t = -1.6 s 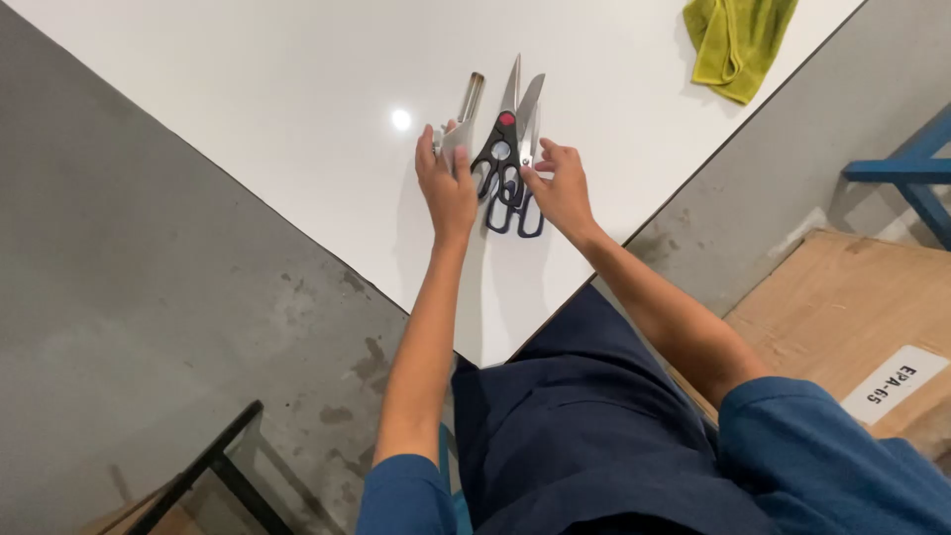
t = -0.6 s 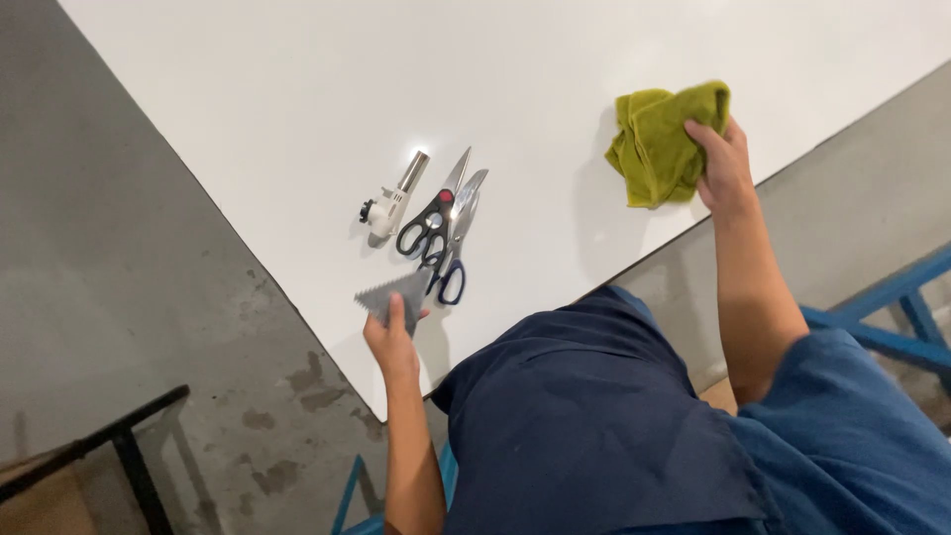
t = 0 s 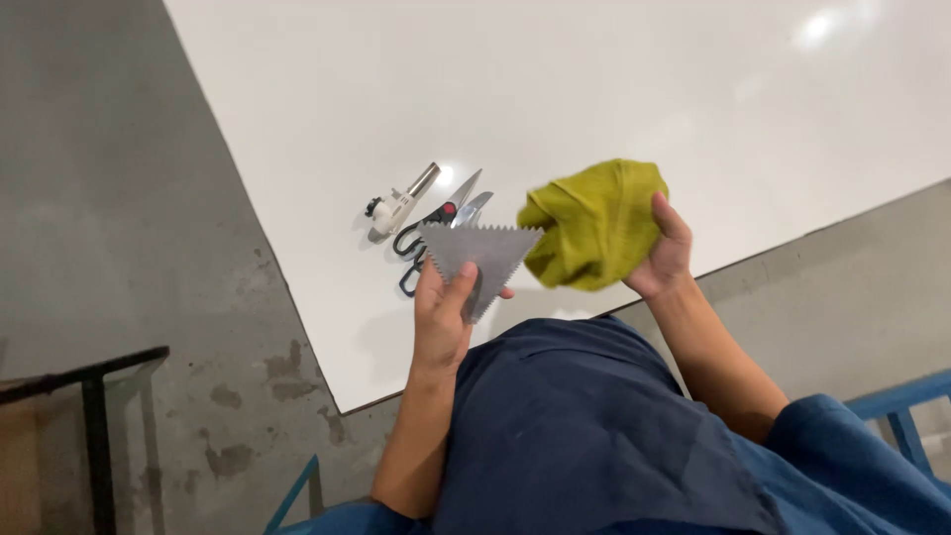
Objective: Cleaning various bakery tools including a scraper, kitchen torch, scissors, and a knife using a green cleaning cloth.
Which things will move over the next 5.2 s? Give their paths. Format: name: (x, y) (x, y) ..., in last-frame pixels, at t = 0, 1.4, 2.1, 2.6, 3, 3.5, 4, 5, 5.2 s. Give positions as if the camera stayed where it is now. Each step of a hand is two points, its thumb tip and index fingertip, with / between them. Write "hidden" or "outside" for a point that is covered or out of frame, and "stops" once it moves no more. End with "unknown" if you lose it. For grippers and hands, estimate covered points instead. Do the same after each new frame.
triangular serrated metal scraper: (481, 259) (494, 248) (508, 273) (522, 305) (495, 317) (532, 334) (504, 304) (474, 263) (480, 294)
green cleaning cloth: (594, 223) (561, 202) (573, 227) (539, 262) (596, 227) (509, 283) (559, 268) (539, 268) (480, 265)
left hand: (468, 262)/(469, 232) (475, 267)/(486, 289) (484, 258)/(479, 273) (512, 281)/(497, 300) (476, 299)/(457, 319) (513, 302)/(507, 290) (486, 292)/(464, 310) (454, 267)/(446, 274) (491, 302)/(476, 307)
right hand: (685, 189)/(636, 165) (588, 160)/(566, 152) (620, 203)/(588, 197) (521, 262)/(518, 259) (655, 178)/(615, 172) (515, 263)/(506, 258) (621, 217)/(572, 215) (601, 238)/(550, 225) (528, 263)/(518, 245)

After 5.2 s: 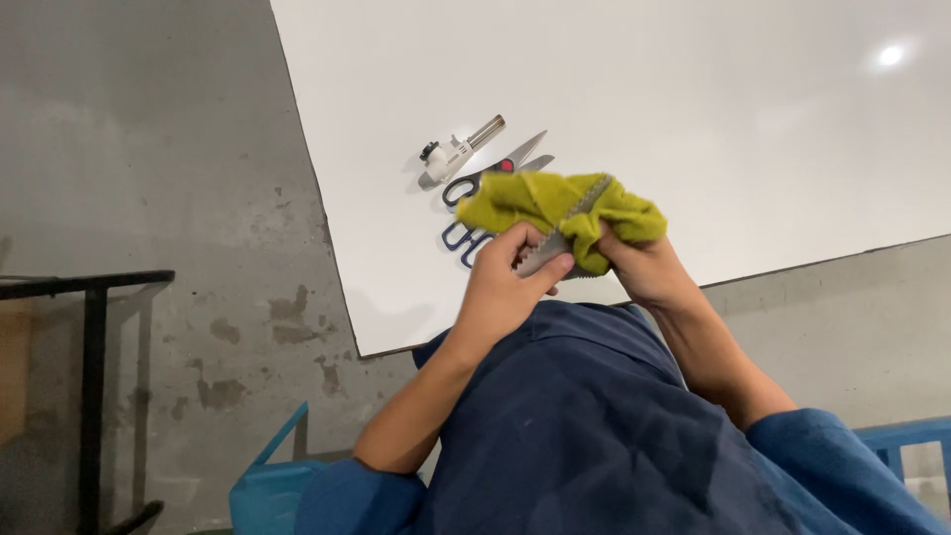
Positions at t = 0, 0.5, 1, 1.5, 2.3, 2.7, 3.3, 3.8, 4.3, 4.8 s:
triangular serrated metal scraper: (554, 244) (571, 266) (579, 284) (567, 251) (545, 203) (547, 251) (532, 184) (591, 166) (541, 220) (526, 197)
green cleaning cloth: (565, 211) (616, 207) (545, 228) (627, 224) (603, 240) (603, 240) (716, 202) (560, 238) (597, 202) (571, 228)
left hand: (565, 253)/(546, 257) (546, 282)/(536, 294) (568, 281)/(554, 299) (545, 265)/(534, 287) (537, 237)/(544, 241) (538, 240)/(538, 228) (470, 192)/(497, 153) (510, 218)/(546, 192) (517, 211)/(528, 173) (521, 215)/(534, 175)
right hand: (598, 225)/(588, 207) (632, 202)/(632, 184) (576, 222)/(567, 208) (686, 219)/(630, 206) (636, 216)/(598, 196) (587, 236)/(582, 206) (819, 194)/(793, 142) (546, 256)/(565, 207) (593, 199)/(611, 165) (548, 249)/(562, 208)

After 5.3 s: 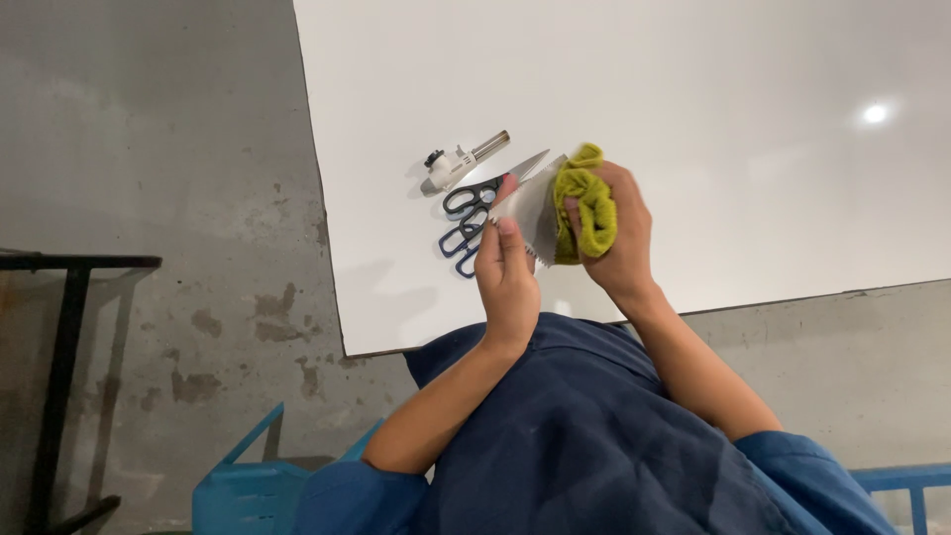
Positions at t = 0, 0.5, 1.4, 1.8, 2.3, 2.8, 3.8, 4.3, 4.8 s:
triangular serrated metal scraper: (535, 213) (541, 221) (538, 223) (550, 203) (559, 231) (571, 198) (533, 188) (524, 200) (520, 237)
green cleaning cloth: (585, 208) (583, 216) (591, 225) (600, 264) (601, 216) (587, 245) (562, 257) (550, 264) (551, 251)
left hand: (505, 217)/(516, 182) (520, 228)/(536, 190) (498, 226)/(523, 203) (505, 201)/(535, 178) (530, 206)/(554, 191) (555, 255)/(559, 201) (500, 205)/(558, 188) (508, 216)/(529, 176) (526, 246)/(527, 189)
right hand: (569, 198)/(584, 177) (561, 199)/(578, 177) (575, 206)/(589, 183) (581, 262)/(600, 242) (585, 201)/(604, 181) (568, 241)/(579, 213) (542, 248)/(548, 216) (538, 244)/(540, 210) (535, 225)/(541, 190)

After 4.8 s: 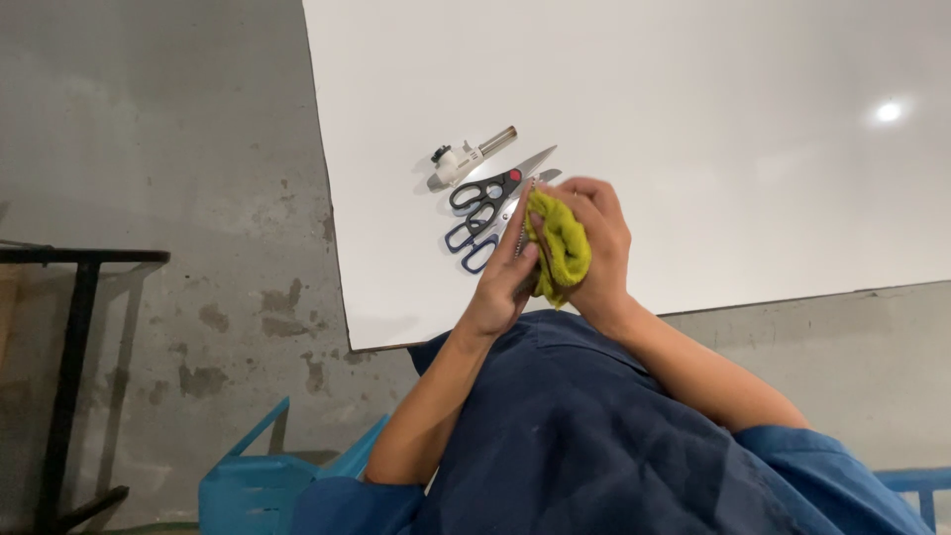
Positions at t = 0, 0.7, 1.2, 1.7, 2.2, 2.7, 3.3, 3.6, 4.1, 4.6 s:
triangular serrated metal scraper: (526, 230) (528, 210) (520, 191) (516, 192) (528, 199) (515, 189) (531, 217) (545, 207) (549, 222) (544, 182)
green cleaning cloth: (557, 244) (596, 225) (533, 269) (537, 264) (529, 278) (530, 248) (579, 226) (562, 256) (590, 251) (549, 245)
left hand: (532, 239)/(533, 182) (520, 220)/(510, 157) (492, 210)/(511, 170) (482, 213)/(514, 168) (473, 219)/(526, 173) (487, 217)/(518, 177) (530, 234)/(521, 182) (512, 227)/(541, 197) (538, 223)/(526, 188) (505, 214)/(545, 196)
right hand: (541, 217)/(547, 182) (569, 194)/(576, 172) (527, 254)/(527, 212) (530, 252)/(530, 213) (523, 259)/(516, 224) (517, 238)/(520, 198) (567, 206)/(572, 179) (549, 248)/(547, 217) (577, 199)/(568, 193) (532, 243)/(538, 208)

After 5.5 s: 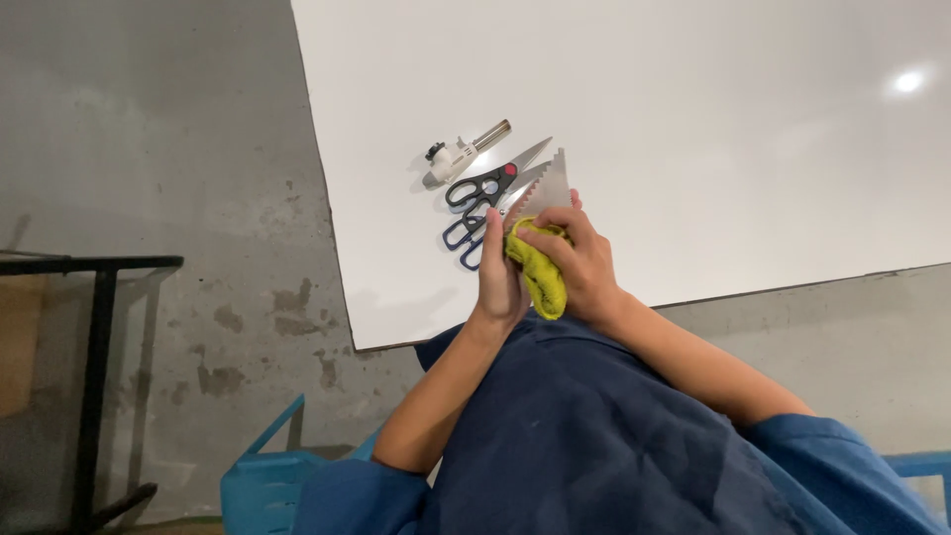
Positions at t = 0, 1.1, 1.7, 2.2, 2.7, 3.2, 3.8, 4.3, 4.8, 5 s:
triangular serrated metal scraper: (545, 193) (519, 234) (594, 232) stops
green cleaning cloth: (539, 267) (641, 240) (703, 256) (697, 274) (680, 316) (681, 218) (727, 172) (734, 193) (695, 184) (630, 226)
white kitchen torch with metal nozzle: (464, 153) (464, 153) (464, 153) (471, 149) (458, 149) (618, 208) (716, 218) (726, 220) (630, 180) (626, 164)
left hand: (488, 209)/(550, 187) (504, 221)/(509, 213) (516, 202)/(508, 188) (471, 172)/(461, 135) (444, 147)/(464, 156) (602, 209)/(625, 211) (689, 234)/(692, 224) (709, 248)/(698, 199) (624, 181)/(609, 163) (591, 166)/(601, 164)
right hand: (528, 260)/(523, 234) (644, 203)/(648, 198) (751, 235)/(727, 220) (747, 273)/(732, 262) (737, 324)/(722, 308) (715, 231)/(702, 203) (732, 157)/(724, 160) (754, 147)/(717, 162) (783, 118)/(702, 118) (620, 192)/(602, 186)

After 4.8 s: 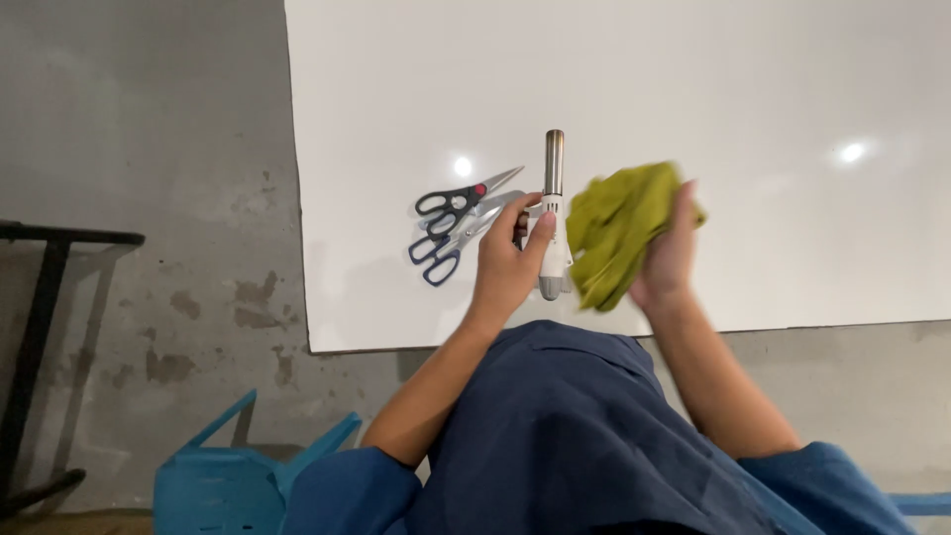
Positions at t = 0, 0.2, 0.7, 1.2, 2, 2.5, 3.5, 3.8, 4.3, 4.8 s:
green cleaning cloth: (621, 230) (561, 262) (537, 239) (533, 279) (508, 272) (520, 314) (517, 340) (532, 300) (504, 274) (495, 288)
white kitchen torch with metal nozzle: (553, 223) (551, 209) (511, 195) (483, 249) (452, 281) (454, 306) (450, 267) (419, 221) (450, 258) (414, 252)
left hand: (557, 220)/(548, 201) (527, 203)/(538, 203) (498, 204)/(505, 198) (481, 179)/(488, 163) (433, 171)/(446, 223) (426, 200)/(449, 241) (450, 233)/(491, 243) (389, 189)/(421, 194) (455, 256)/(476, 240) (393, 238)/(428, 211)
right hand: (696, 183)/(631, 172) (553, 230)/(542, 222) (532, 221)/(517, 219) (524, 241)/(514, 237) (480, 272)/(489, 262) (490, 298)/(484, 289) (513, 251)/(493, 268) (545, 251)/(521, 256) (501, 279)/(500, 255) (515, 308)/(496, 268)

